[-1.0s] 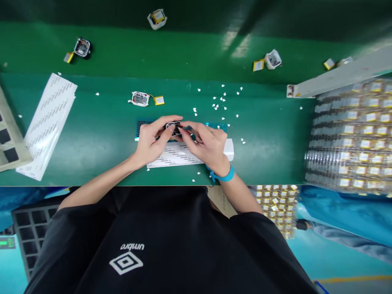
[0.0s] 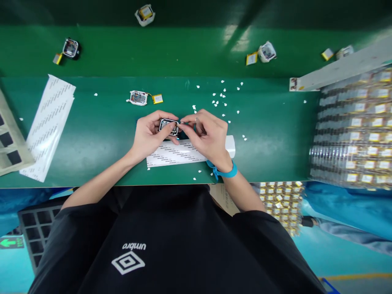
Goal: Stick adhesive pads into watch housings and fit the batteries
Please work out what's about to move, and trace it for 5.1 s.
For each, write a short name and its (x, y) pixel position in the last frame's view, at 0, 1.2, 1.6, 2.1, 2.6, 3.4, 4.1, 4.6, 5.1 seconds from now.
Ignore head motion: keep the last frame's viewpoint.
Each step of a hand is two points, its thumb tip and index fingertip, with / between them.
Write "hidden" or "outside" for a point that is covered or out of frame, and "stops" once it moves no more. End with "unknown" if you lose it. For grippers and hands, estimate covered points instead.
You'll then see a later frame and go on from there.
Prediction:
black watch housing with attached battery: (169, 127) (169, 128) (167, 126) (171, 130) (177, 133) (191, 150) (194, 152) (189, 138) (187, 138)
metal tweezers: (195, 123) (194, 128) (186, 134) (191, 137) (203, 123) (237, 139) (250, 139) (227, 141) (222, 139)
left hand: (181, 124)/(177, 121) (181, 123)/(175, 120) (176, 122)/(171, 119) (180, 126)/(171, 125) (187, 136)/(180, 130) (189, 152)/(196, 150) (193, 152)/(197, 151) (195, 151)/(196, 128) (193, 150)/(196, 128)
right hand: (180, 124)/(179, 124) (190, 122)/(174, 114) (189, 125)/(173, 121) (185, 129)/(171, 123) (191, 118)/(184, 127) (228, 134)/(220, 138) (246, 133)/(232, 135) (220, 136)/(211, 139) (215, 135)/(206, 138)

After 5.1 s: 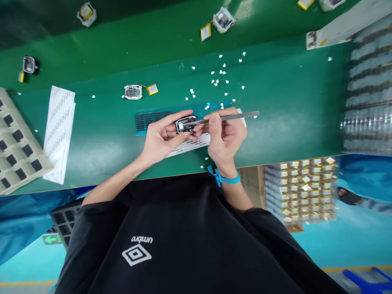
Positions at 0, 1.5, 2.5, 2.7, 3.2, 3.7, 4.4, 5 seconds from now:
black watch housing with attached battery: (186, 125) (167, 120) (174, 126) (173, 126) (136, 87) (147, 96) (151, 102) (154, 98)
metal tweezers: (223, 118) (207, 104) (204, 115) (206, 108) (218, 78) (185, 123) (182, 130) (184, 129)
small black adhesive strip: hidden hidden (182, 113) (183, 98) (170, 54) (158, 102) hidden hidden
left hand: (194, 136)/(195, 112) (165, 117)/(172, 116) (169, 125)/(177, 125) (168, 125)/(178, 123) (138, 89)/(140, 91) (149, 93)/(144, 99) (156, 101)/(145, 108) (158, 99)/(150, 100)
right hand: (214, 115)/(205, 121) (197, 106)/(189, 113) (192, 116)/(184, 114) (198, 110)/(187, 106) (215, 87)/(199, 73) (180, 123)/(170, 120) (175, 129)/(166, 129) (176, 129)/(166, 128)

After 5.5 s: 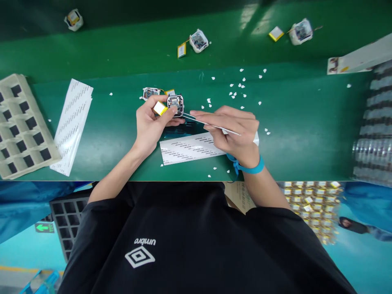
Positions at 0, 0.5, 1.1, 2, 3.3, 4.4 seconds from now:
metal tweezers: (212, 125) (215, 126) (208, 135) (211, 127) (213, 121) (218, 122)
right hand: (202, 126)/(192, 118) (202, 127)/(192, 121) (197, 133)/(187, 129) (202, 127)/(192, 125) (203, 124)/(193, 118) (207, 124)/(196, 117)

